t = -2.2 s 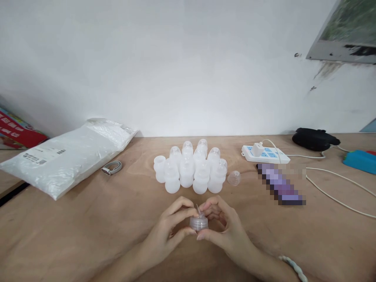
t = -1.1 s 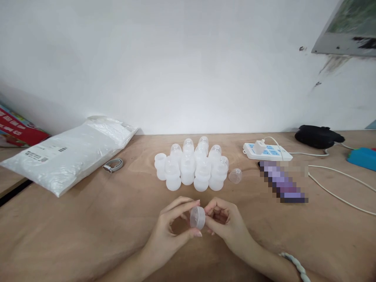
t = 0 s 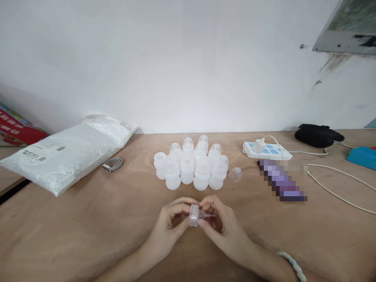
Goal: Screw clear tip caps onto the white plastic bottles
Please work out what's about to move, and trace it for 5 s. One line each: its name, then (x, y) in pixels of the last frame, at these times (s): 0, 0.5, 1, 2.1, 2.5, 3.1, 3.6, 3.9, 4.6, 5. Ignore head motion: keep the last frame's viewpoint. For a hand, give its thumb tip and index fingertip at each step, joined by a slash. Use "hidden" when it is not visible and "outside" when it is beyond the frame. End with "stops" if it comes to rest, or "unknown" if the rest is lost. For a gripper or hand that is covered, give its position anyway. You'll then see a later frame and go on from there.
clear pointed tip: (204, 215) (204, 224) (203, 223) (188, 212) stops
translucent screw collar: (194, 215) (197, 224) (198, 221) (215, 209) (215, 210) (215, 211) (213, 212) hidden hidden hidden
white plastic bottle: (172, 174) (172, 174) (172, 174) (172, 174) (172, 174) (171, 174) (178, 193) (195, 214) stops
clear dome cover: (171, 162) (171, 162) (171, 162) (171, 162) (171, 162) (172, 159) (195, 170) (225, 206) (219, 204) (221, 207)
left hand: (198, 218)/(203, 219) (199, 223)/(203, 231) (198, 217)/(198, 224) (183, 202)/(188, 208) (174, 193)/(186, 184) (174, 194)/(181, 178) (175, 206)/(183, 194) (181, 222)/(198, 217) (181, 218)/(194, 194) (182, 222)/(195, 197)
right hand: (202, 224)/(201, 215) (193, 234)/(197, 221) (197, 231)/(203, 224) (217, 216)/(213, 209) (214, 207)/(212, 205) (214, 204)/(213, 207) (215, 203)/(214, 211) (223, 218)/(218, 191) (219, 217)/(205, 200) (218, 221)/(205, 199)

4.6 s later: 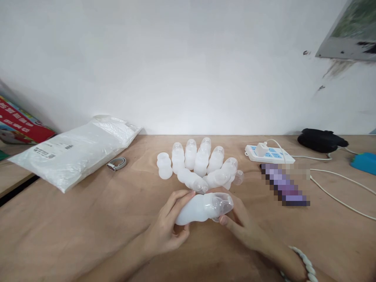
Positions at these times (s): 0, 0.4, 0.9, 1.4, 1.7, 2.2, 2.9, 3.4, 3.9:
white plastic bottle: (197, 210) (197, 212) (199, 216) (197, 216) (192, 215) (182, 191) (174, 185) (169, 188) (170, 188)
white plastic bottle: (191, 180) (191, 180) (191, 180) (191, 180) (191, 180) (191, 180) (191, 180) (187, 189) (186, 189)
clear dome cover: (223, 204) (224, 208) (227, 212) (225, 214) (219, 209) (197, 165) (174, 162) (162, 170) (165, 172)
left hand: (183, 218)/(197, 194) (184, 222)/(198, 198) (185, 227)/(201, 200) (183, 227)/(195, 200) (184, 226)/(191, 197) (185, 207)/(178, 179) (177, 192)/(171, 177) (179, 192)/(174, 181) (180, 194)/(175, 180)
right hand: (221, 217)/(207, 201) (220, 221)/(207, 200) (222, 233)/(204, 201) (225, 240)/(203, 202) (219, 242)/(202, 204) (214, 241)/(199, 205) (208, 232)/(200, 207) (201, 214)/(194, 205) (197, 213)/(188, 206)

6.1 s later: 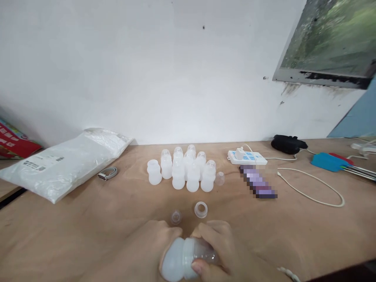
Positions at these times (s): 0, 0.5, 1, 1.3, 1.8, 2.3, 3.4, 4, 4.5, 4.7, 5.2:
white plastic bottle: (176, 260) (189, 257) (129, 231) (146, 218) (163, 205) (161, 211) (174, 228) (162, 255) (162, 242) (161, 241) (146, 251)
clear dome cover: (204, 254) (220, 239) (235, 186) (233, 185) (231, 183) (230, 184) (233, 191) stops
clear pointed tip: hidden hidden (137, 204) (151, 194) (166, 181) (166, 185) (187, 208) (184, 229) (187, 209) (188, 206) (196, 204)
translucent screw collar: hidden hidden (135, 210) (150, 201) (166, 187) (165, 191) (185, 212) (182, 232) (181, 214) (182, 212) (190, 195)
right hand: (194, 268)/(198, 256) (218, 240)/(216, 233) (238, 169)/(238, 167) (223, 181)/(219, 170) (227, 176)/(225, 171) (229, 183)/(223, 179) (175, 213)/(185, 209) (171, 252)/(171, 229) (178, 220)/(179, 206) (179, 220)/(178, 195) (193, 208)/(188, 197)

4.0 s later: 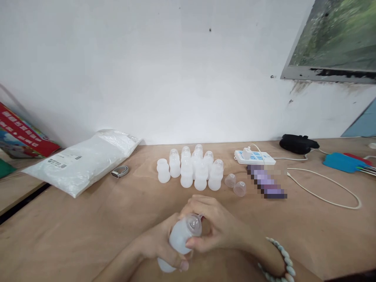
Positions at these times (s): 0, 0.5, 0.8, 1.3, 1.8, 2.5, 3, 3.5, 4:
white plastic bottle: (177, 244) (176, 232) (176, 231) (167, 236) (168, 201) (169, 180) stops
clear pointed tip: (194, 223) (197, 205) (198, 202) (207, 199) (212, 198) (210, 207) (204, 203) (200, 204) (200, 208)
translucent screw collar: (193, 226) (191, 209) (192, 207) (201, 191) (209, 195) (203, 208) (196, 204) (192, 205) (193, 209)
left hand: (188, 272)/(189, 240) (191, 243)/(190, 222) (192, 242)/(190, 222) (170, 222)/(188, 229) unknown
right hand: (184, 242)/(183, 222) (189, 215)/(189, 202) (189, 215)/(188, 192) (204, 203)/(199, 193) (209, 205)/(204, 196) (203, 217)/(199, 204) (195, 214)/(203, 202) (200, 206)/(199, 204) (201, 207)/(202, 208)

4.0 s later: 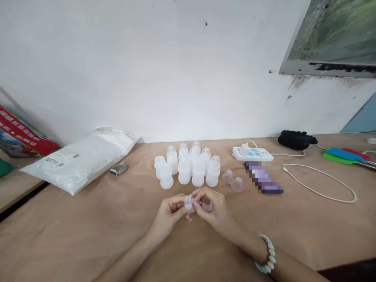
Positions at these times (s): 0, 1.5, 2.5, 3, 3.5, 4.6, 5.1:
clear pointed tip: (196, 204) (203, 210) (183, 201) (176, 195) (180, 202) (187, 208) (187, 208)
translucent screw collar: (189, 204) (195, 211) (205, 194) (207, 193) (208, 200) (213, 201) (214, 200)
left hand: (194, 208)/(197, 209) (197, 211)/(198, 221) (182, 199)/(180, 207) (177, 193)/(175, 200) (175, 199)/(179, 204) (176, 198)/(182, 199) (173, 156)/(169, 143)
right hand: (197, 203)/(198, 204) (189, 226)/(194, 208) (208, 203)/(205, 188) (206, 200)/(199, 188) (212, 208)/(202, 204) (210, 199)/(204, 193) (211, 187)/(210, 190)

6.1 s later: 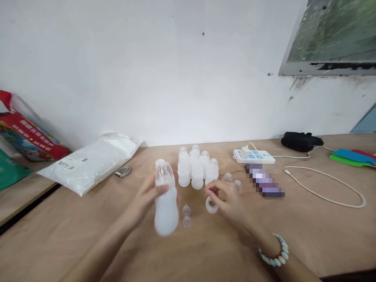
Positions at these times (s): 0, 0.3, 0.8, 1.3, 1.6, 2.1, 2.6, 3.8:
white plastic bottle: (166, 206) (178, 251) (197, 243) (198, 254) (190, 258) (176, 238) (167, 201) (180, 209)
clear dome cover: (164, 175) (196, 216) (213, 223) (219, 226) (221, 220) (238, 181) (227, 187) (224, 189)
clear tip cap with collar: hidden hidden hidden hidden hidden (193, 206) (170, 177) (189, 201)
left hand: (170, 183)/(171, 174) (206, 248)/(192, 211) (199, 258)/(203, 243) outside/(207, 261) outside/(216, 261) (194, 243)/(194, 221) (180, 196)/(176, 189) (183, 214)/(180, 194)
right hand: (208, 190)/(208, 197) (189, 221)/(192, 213) (199, 227)/(211, 223) (208, 228)/(219, 225) (216, 221)/(220, 220) (239, 169)/(246, 182) (227, 190)/(226, 182) (175, 207)/(184, 202)

